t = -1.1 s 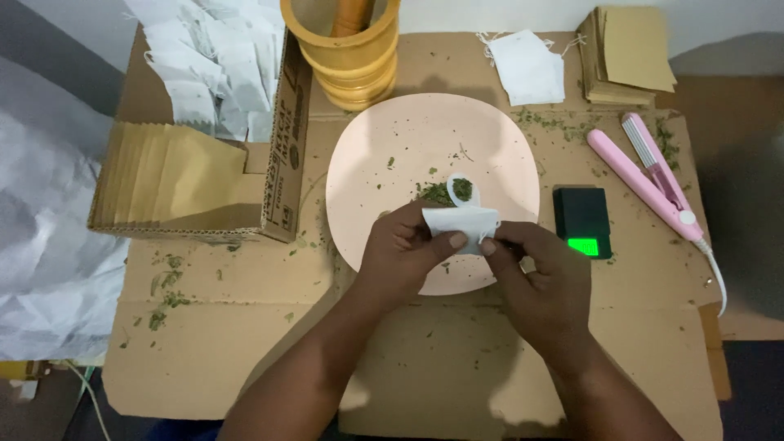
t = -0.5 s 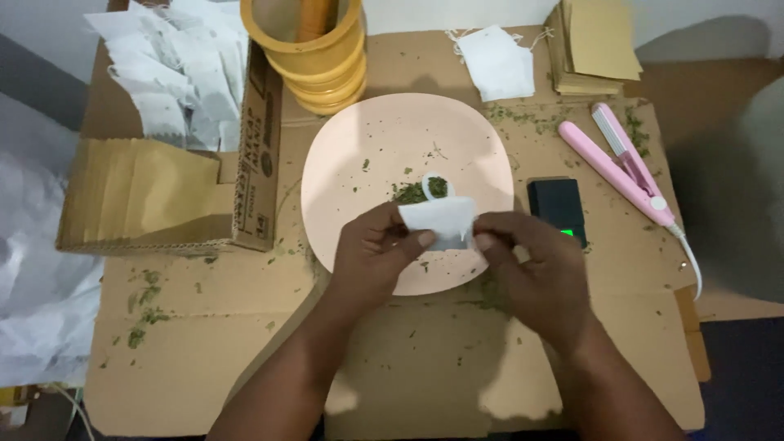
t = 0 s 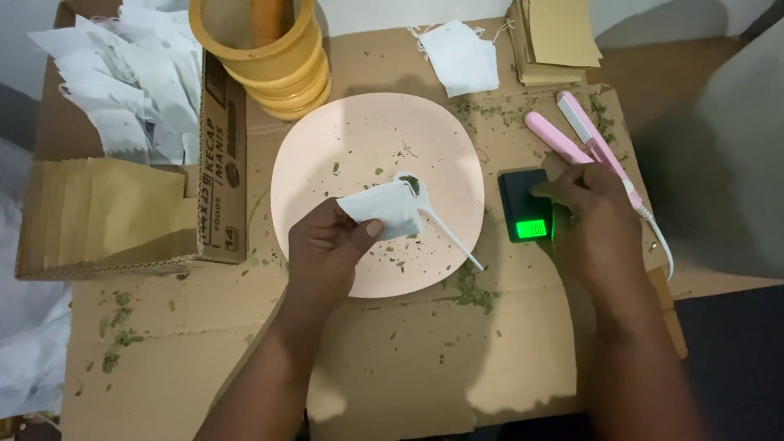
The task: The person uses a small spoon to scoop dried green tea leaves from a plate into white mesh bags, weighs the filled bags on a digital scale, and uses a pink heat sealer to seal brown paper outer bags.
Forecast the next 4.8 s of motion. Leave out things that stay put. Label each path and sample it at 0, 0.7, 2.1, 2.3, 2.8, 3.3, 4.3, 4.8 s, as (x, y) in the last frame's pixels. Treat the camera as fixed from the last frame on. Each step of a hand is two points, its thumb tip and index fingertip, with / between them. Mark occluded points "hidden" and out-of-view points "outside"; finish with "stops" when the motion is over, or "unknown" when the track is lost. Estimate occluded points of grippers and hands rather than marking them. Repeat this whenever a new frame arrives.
filled white mesh tea bag: (382, 209) (385, 211) (387, 213) (388, 214) (386, 214) (387, 213) (414, 221) (536, 174)
left hand: (377, 224)/(376, 206) (378, 226)/(376, 206) (382, 229)/(381, 207) (382, 230)/(381, 207) (380, 230)/(380, 208) (380, 229)/(380, 207) (408, 237)/(408, 219) (375, 220)/(376, 210)
right hand: (563, 213)/(537, 191) (571, 223)/(533, 195) (564, 215)/(556, 191) (565, 215)/(556, 192) (561, 221)/(556, 191) (559, 228)/(552, 193) (449, 247)/(449, 233) (563, 199)/(563, 185)

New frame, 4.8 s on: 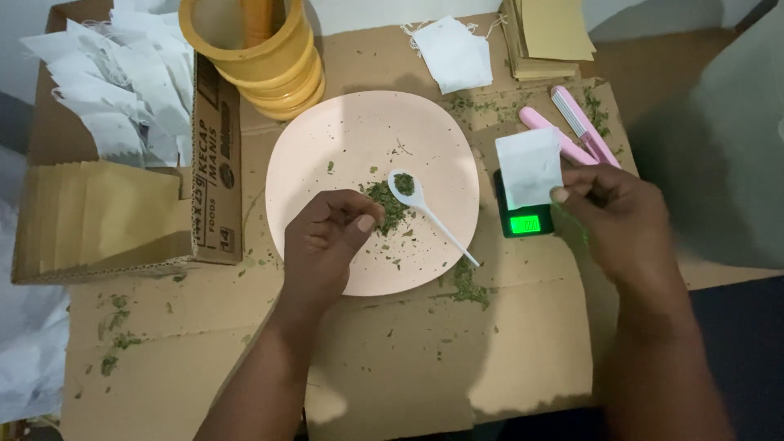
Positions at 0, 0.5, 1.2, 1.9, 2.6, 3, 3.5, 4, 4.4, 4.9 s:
right hand: (557, 192)/(557, 178) (551, 195)/(552, 187) (577, 180)/(569, 174) (579, 178)/(570, 176) (561, 186)/(558, 179) (558, 192)/(557, 181) stops

